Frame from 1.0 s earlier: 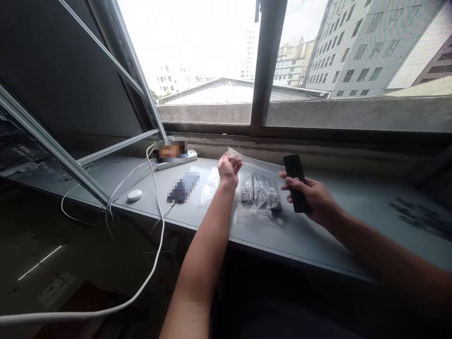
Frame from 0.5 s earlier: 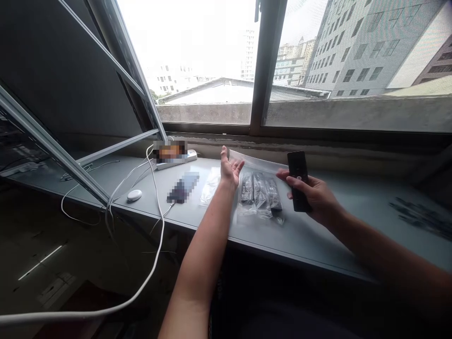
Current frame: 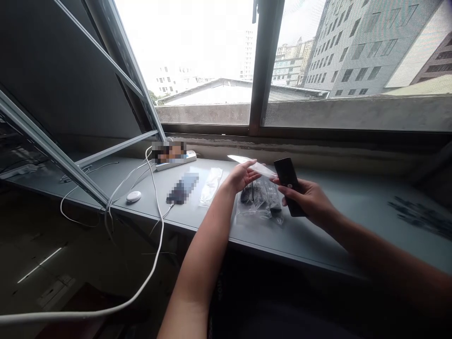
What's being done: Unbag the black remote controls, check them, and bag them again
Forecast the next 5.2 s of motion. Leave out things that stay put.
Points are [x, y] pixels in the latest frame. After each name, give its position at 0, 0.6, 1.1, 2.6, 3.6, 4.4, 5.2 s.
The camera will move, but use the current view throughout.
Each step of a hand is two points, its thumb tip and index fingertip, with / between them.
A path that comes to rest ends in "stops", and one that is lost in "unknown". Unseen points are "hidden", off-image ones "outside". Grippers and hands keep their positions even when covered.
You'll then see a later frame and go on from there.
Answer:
black remote control: [290, 186] [291, 187] [290, 188] [279, 185] [284, 187] [288, 193] [288, 192]
clear plastic sleeve: [254, 167] [250, 161] [251, 158] [249, 159] [249, 165] [252, 169] [234, 165]
left hand: [258, 159]/[260, 160] [256, 155]/[253, 155] [258, 155]/[257, 153] [252, 158]/[249, 155] [246, 148]/[247, 149] [246, 152]/[261, 150] [231, 157]/[221, 144]

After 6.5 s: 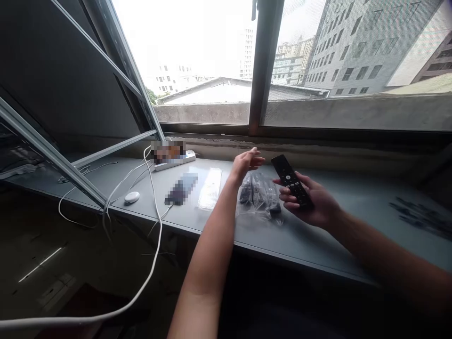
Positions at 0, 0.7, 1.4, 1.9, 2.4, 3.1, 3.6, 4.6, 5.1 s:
left hand: [257, 145]/[261, 154] [264, 166]/[262, 175] [264, 168]/[263, 176] stops
right hand: [291, 174]/[277, 180] [294, 174]/[283, 174] [291, 177]/[281, 175] [291, 176]/[279, 176] [294, 176]/[284, 174] [294, 176]/[284, 176] [294, 175]/[283, 174] [293, 178]/[281, 173] [292, 176]/[281, 177]

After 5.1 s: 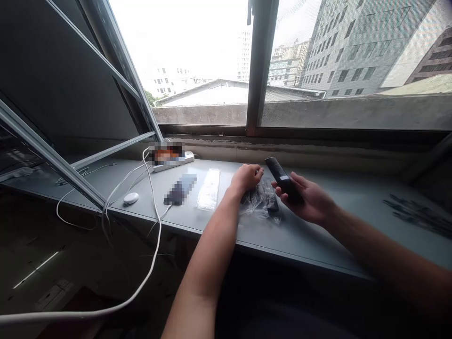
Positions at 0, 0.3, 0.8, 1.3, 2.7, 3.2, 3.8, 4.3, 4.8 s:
black remote control: [284, 181] [285, 181] [286, 179] [284, 181] [285, 184] [287, 176] [287, 192] [287, 198] [286, 198]
right hand: [289, 175]/[278, 176] [289, 178]/[280, 174] [290, 177]/[280, 172] [283, 182]/[281, 174] [278, 188]/[280, 181] [281, 181]/[284, 174] [284, 184]/[282, 175] [282, 189]/[281, 187] [280, 189]/[279, 187]

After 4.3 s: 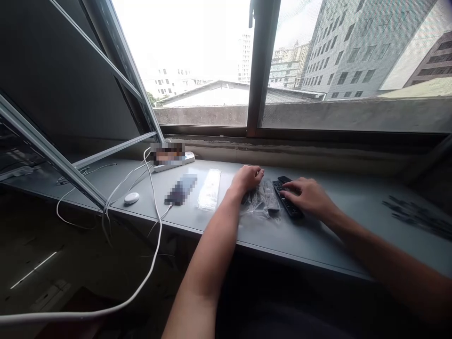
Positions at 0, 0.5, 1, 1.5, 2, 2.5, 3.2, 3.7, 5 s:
black remote control: [287, 199] [286, 198] [282, 194] [278, 184] [278, 184] [278, 184] [278, 184] hidden hidden
black remote control: [270, 197] [270, 197] [270, 197] [270, 197] [270, 197] [271, 196] [271, 194] [278, 188] [284, 184]
clear plastic sleeve: [270, 200] [270, 200] [270, 200] [270, 200] [270, 198] [271, 197] [271, 195] [279, 189] [286, 187]
left hand: [263, 170]/[262, 177] [263, 170]/[262, 178] [263, 171]/[261, 178] [269, 174]/[263, 172] [263, 178]/[261, 176] [262, 180]/[262, 173] [261, 179]/[262, 174] [261, 180]/[261, 173] [267, 167]/[271, 155]
right hand: [282, 190]/[281, 187] [280, 190]/[279, 188] [278, 190]/[276, 186] [272, 195]/[269, 186] [266, 208]/[267, 209] [268, 212]/[267, 208] [272, 201]/[274, 204] [283, 184]/[285, 183] [282, 183]/[278, 185]

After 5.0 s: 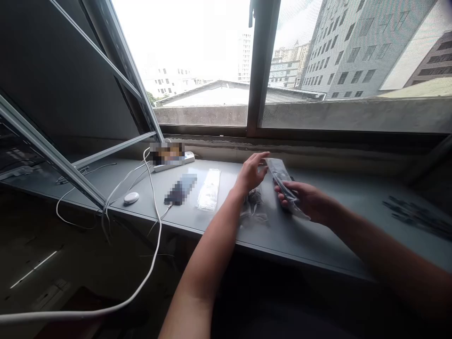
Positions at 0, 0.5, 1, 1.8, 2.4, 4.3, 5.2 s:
black remote control: [284, 184] [282, 186] [282, 186] [282, 189] [281, 188] [284, 192] [290, 194]
clear plastic sleeve: [286, 187] [284, 188] [283, 189] [283, 189] [279, 186] [270, 175] [271, 175]
left hand: [267, 167]/[272, 155] [273, 158]/[264, 175] [270, 155]/[263, 170] [275, 162]/[279, 175] [274, 160]/[274, 176] unknown
right hand: [283, 183]/[279, 185] [276, 188]/[275, 193] [275, 189]/[276, 191] [276, 189]/[276, 193] [275, 189]/[275, 193] [275, 189]/[276, 193] [278, 186]/[277, 189]

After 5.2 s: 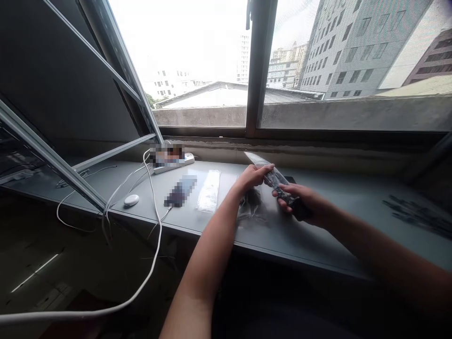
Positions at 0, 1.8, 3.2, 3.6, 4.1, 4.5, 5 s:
black remote control: [290, 194] [296, 183] [294, 187] [297, 183] [283, 187] [291, 185] [292, 187]
clear plastic sleeve: [270, 175] hidden [256, 164] [262, 158] [250, 164] [247, 163] [251, 162]
right hand: [277, 186]/[276, 189] [286, 176]/[279, 173] [282, 182]/[281, 179] [285, 178]/[283, 174] [273, 195]/[273, 196] [279, 184]/[276, 179] [281, 181]/[274, 176]

